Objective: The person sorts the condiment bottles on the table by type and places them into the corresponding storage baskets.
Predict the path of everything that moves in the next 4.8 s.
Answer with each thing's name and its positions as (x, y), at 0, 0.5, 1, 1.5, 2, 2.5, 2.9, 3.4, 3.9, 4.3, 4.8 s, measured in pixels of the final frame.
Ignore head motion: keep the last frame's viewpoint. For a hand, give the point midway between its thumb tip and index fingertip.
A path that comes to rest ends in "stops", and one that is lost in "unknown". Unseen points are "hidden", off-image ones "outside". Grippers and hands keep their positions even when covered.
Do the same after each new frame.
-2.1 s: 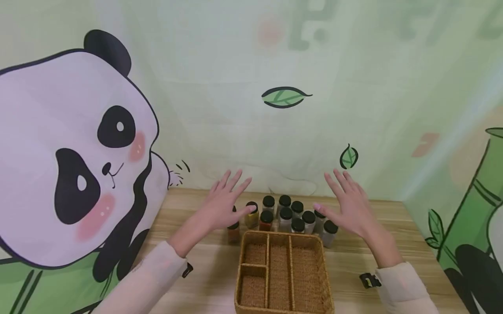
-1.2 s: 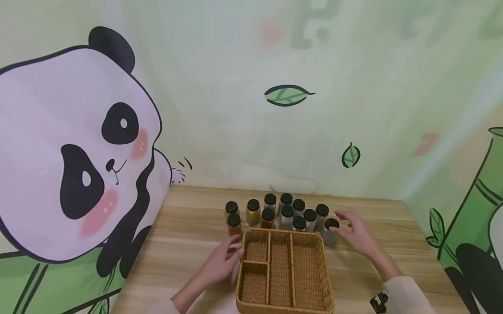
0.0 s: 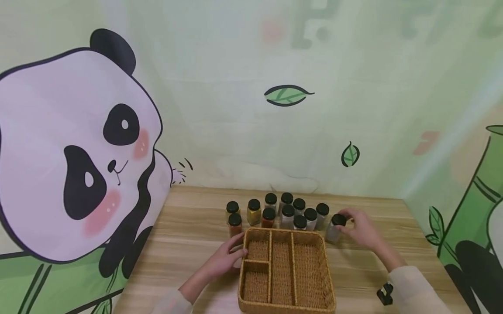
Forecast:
black-lidded jar of grayish seasoning: (336, 228) (324, 225) (311, 238) (307, 243) stops
right hand: (327, 215) (317, 213) (304, 226) (300, 231) (301, 230) (300, 228) (302, 229) (310, 219) (314, 203) (311, 203) (310, 204)

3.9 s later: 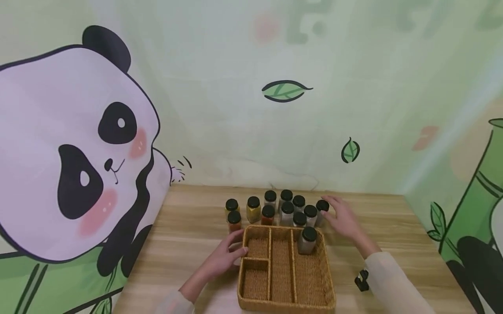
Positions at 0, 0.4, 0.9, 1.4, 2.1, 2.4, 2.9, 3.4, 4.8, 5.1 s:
black-lidded jar of pale seasoning: (321, 212) (321, 213) (321, 213) (327, 209) (329, 217) (324, 228) (315, 246) (311, 254) stops
right hand: (314, 200) (310, 201) (310, 201) (318, 196) (323, 203) (317, 212) (309, 233) (303, 240) stops

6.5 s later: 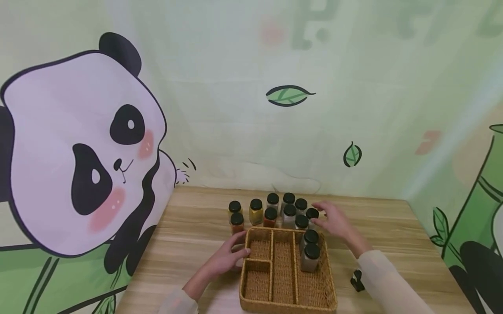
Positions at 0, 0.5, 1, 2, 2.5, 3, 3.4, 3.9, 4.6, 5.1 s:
black-lidded jar of white seasoning: (312, 218) (312, 218) (314, 218) (326, 210) (295, 227) (286, 235) (284, 238) stops
right hand: (305, 207) (303, 209) (305, 207) (320, 198) (290, 213) (279, 222) (276, 225) (276, 229) (277, 228) (288, 217)

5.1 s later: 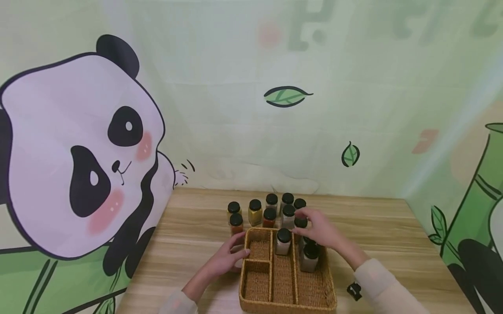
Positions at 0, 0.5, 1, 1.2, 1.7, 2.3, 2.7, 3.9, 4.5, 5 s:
black-lidded jar of white seasoning: (300, 222) (300, 222) (301, 221) (301, 222) (304, 221) (313, 209) (307, 211) (288, 248) (284, 254) (283, 256)
right hand: (287, 217) (291, 214) (290, 215) (291, 215) (295, 212) (307, 195) (303, 195) (279, 231) (275, 240) (274, 242)

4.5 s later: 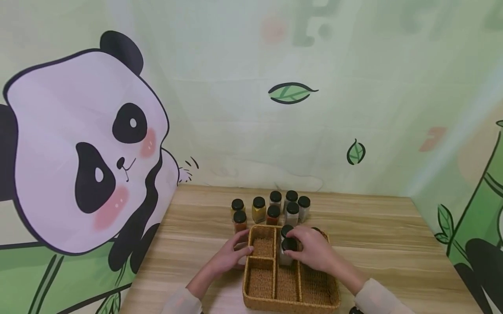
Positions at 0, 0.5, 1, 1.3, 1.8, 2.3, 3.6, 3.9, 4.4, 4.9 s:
black-lidded labeled jar of white seasoning: (304, 208) (304, 208) (304, 208) (304, 208) (304, 208) (304, 208) (304, 207) (303, 207) (308, 206) (318, 201)
right hand: (279, 238) (278, 240) (279, 241) (280, 240) (281, 240) (284, 229) (295, 197) (294, 198) (301, 196) (313, 190)

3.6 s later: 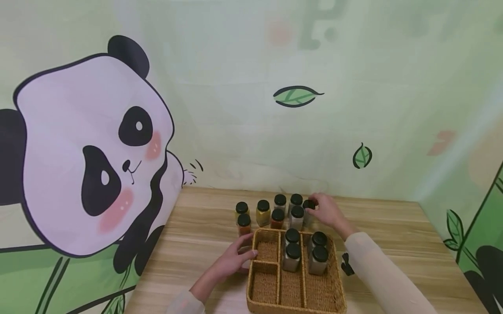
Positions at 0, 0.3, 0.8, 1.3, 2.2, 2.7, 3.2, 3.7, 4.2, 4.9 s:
black-lidded labeled jar of white seasoning: (309, 211) (308, 211) (314, 210) (324, 205) (320, 225) (319, 239) (308, 259) (295, 268) (291, 269) (290, 273)
right hand: (300, 201) (299, 202) (306, 199) (318, 193) (316, 208) (315, 222) (305, 241) (290, 251) (285, 254) (283, 261)

